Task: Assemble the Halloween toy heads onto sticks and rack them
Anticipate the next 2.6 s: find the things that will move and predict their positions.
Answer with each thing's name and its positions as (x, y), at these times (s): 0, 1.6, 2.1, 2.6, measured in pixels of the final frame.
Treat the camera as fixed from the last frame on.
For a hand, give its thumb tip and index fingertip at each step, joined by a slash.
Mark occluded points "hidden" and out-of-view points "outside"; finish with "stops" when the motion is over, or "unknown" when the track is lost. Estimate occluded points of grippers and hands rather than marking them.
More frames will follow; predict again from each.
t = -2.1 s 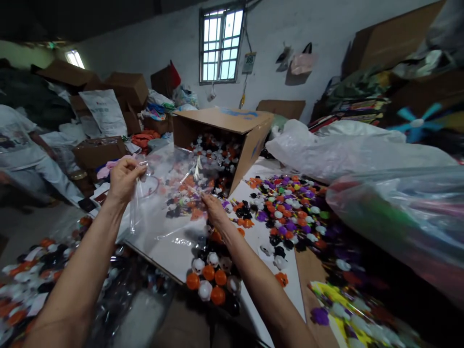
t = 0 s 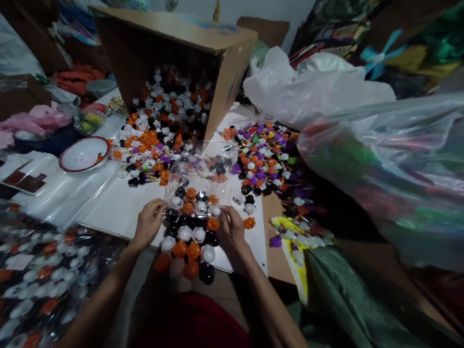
clear plastic bag: (199, 179) (205, 217) (189, 227) (151, 252)
rack filled with Halloween toys: (188, 237) (202, 238) (184, 257) (146, 296)
left hand: (163, 206)/(166, 205) (173, 251)/(180, 251) unknown

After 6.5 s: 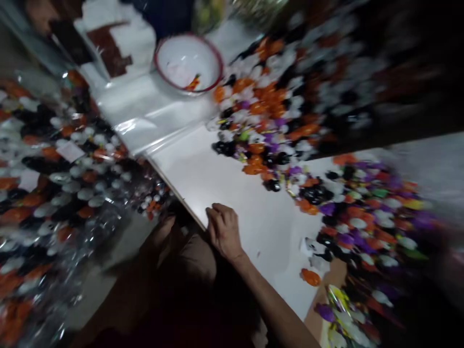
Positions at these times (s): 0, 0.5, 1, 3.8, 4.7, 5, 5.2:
black plastic grid rack: hidden hidden hidden (249, 227) (240, 233) stops
black-headed toy stick: hidden hidden hidden hidden hidden (249, 167) (232, 181)
orange pumpkin toy stick: hidden hidden hidden hidden (302, 213) (306, 217) (286, 232)
right hand: (211, 221)/(206, 210) (210, 224)/(206, 218) (288, 194)/(299, 179) (308, 218)/(303, 213) (282, 222)/(279, 223) (284, 224)/(281, 226) (276, 229)/(273, 225)

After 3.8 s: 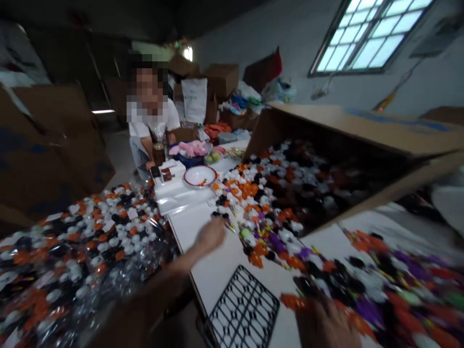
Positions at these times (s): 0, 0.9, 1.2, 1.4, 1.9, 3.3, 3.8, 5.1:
black plastic grid rack: (243, 311) (231, 317) (232, 316) (231, 318) (232, 320) (230, 334) (234, 335) (223, 334)
black-headed toy stick: hidden hidden (221, 227) (215, 242) (227, 244) (244, 263) (239, 262) (229, 258)
orange pumpkin toy stick: hidden (271, 278) (278, 283) (266, 307) (269, 297) (259, 284) (254, 277) (238, 262)
left hand: (222, 234)/(226, 228) (229, 226)/(235, 227) (227, 227)/(227, 223) (213, 242)/(212, 240) (221, 252)/(218, 247) (243, 268)/(243, 264) (241, 272)/(239, 266) (250, 278)/(252, 262)
right hand: (306, 305)/(304, 300) (252, 280)/(257, 289) (256, 284)/(260, 295) (253, 294)/(256, 296) (253, 284)/(255, 283) (251, 278)/(251, 276) (251, 281)/(250, 276) (251, 291)/(250, 288)

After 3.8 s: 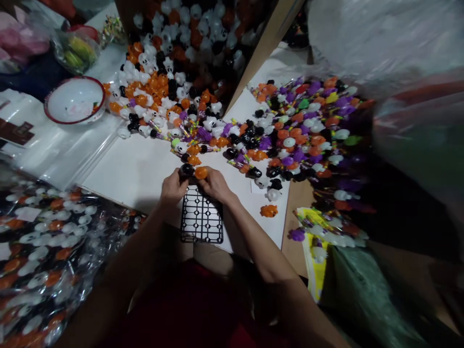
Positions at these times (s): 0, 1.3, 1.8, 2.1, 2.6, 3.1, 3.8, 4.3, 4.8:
black plastic grid rack: (202, 214) (194, 221) (195, 216) (198, 217) (193, 213) stops
black-headed toy stick: (186, 171) (173, 177) hidden hidden hidden hidden (152, 182) (158, 183) (161, 180)
orange pumpkin toy stick: (201, 173) (182, 174) (179, 177) hidden hidden hidden hidden (172, 178) (177, 175)
orange pumpkin toy stick: hidden (205, 183) (192, 174) (192, 178) (178, 173) hidden hidden (185, 175) (189, 172)
white skull toy stick with green collar: (179, 146) (179, 146) (179, 146) (178, 138) (212, 175) (210, 173) (198, 173) (199, 173) (203, 172)
left hand: (188, 179)/(185, 176) (192, 181)/(190, 167) (186, 186)/(188, 168) (199, 184)/(197, 171) (195, 180)/(189, 158) (190, 177)/(192, 165) (200, 178)/(201, 168) (184, 124)/(186, 121) (140, 167)/(138, 163)
right hand: (197, 179)/(196, 176) (199, 186)/(199, 184) (196, 175)/(192, 173) (175, 145)/(172, 146) (227, 175)/(219, 170) (198, 177)/(197, 177) (199, 171)/(197, 171) (224, 168)/(221, 164) (210, 199)/(219, 203)

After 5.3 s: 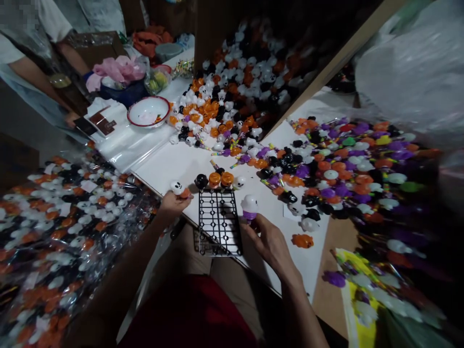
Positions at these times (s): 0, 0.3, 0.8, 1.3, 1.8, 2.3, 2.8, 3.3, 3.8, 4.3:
orange pumpkin toy stick: (215, 180) (213, 181) (211, 181) (211, 179) (209, 180) (201, 183) (199, 179) (200, 179) (197, 175) hidden
orange pumpkin toy stick: (227, 179) (226, 180) (225, 180) (225, 179) (225, 180) (217, 179) (215, 179) (215, 181) (214, 174) (214, 176)
white skull toy stick with green collar: (240, 182) (240, 182) (237, 184) (237, 182) (237, 183) (230, 179) (229, 180) (228, 181) (228, 175) (228, 181)
white skull toy stick with orange collar: (178, 189) (179, 198) (198, 197) (199, 192) (201, 193) hidden hidden hidden hidden hidden
white ghost toy stick with purple collar: (249, 206) (241, 215) (239, 212) (215, 205) (213, 196) hidden hidden hidden hidden hidden
orange-headed toy stick: hidden hidden hidden hidden hidden hidden (251, 180) (205, 206) (208, 189) hidden
white-headed toy stick: hidden hidden hidden hidden hidden hidden hidden hidden (252, 151) (219, 191)
left hand: (192, 200)/(190, 196) (195, 202)/(195, 200) (202, 203)/(201, 202) (204, 201)/(202, 199) (197, 199)/(185, 177) (208, 190)/(211, 178) (208, 187)/(212, 175) (209, 187)/(210, 175) (213, 182)/(208, 162) (227, 195)/(229, 172)
right hand: (244, 224)/(246, 225) (238, 228)/(237, 228) (237, 222)/(234, 223) (230, 215)/(226, 210) (220, 201)/(218, 196) (254, 187)/(246, 184) (254, 185)/(249, 181) (208, 204)/(204, 201) (240, 168)/(238, 167) (216, 195)/(212, 189)

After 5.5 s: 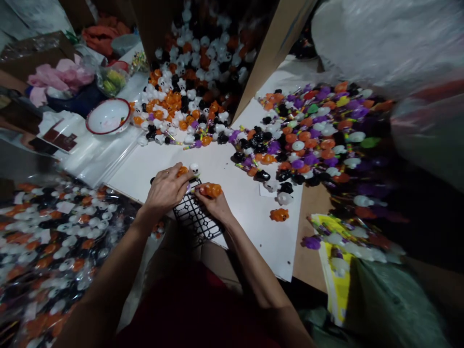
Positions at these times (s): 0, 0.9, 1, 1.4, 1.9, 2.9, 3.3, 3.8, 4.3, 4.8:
orange figure toy stick: (210, 190) (194, 189) (200, 185) (205, 174) (198, 191) (185, 183) hidden hidden hidden hidden
black toy stick with purple collar: hidden hidden hidden hidden hidden (241, 159) (217, 187) (213, 194) (211, 196) (200, 190)
left hand: (185, 185)/(190, 175) (191, 195)/(189, 175) (191, 195)/(189, 176) (187, 194)/(188, 177) (189, 198)/(188, 176) (199, 186)/(196, 166) (199, 179)/(199, 172) (198, 177)/(199, 171) (197, 177)/(199, 172) (201, 178)/(200, 171)
right hand: (194, 194)/(194, 193) (188, 193)/(186, 192) (188, 193)/(187, 191) (192, 196)/(195, 195) (188, 193)/(188, 192) (253, 162)/(248, 162) (228, 189)/(227, 189) (224, 197)/(221, 195) (226, 204)/(224, 203) (215, 195)/(213, 195)

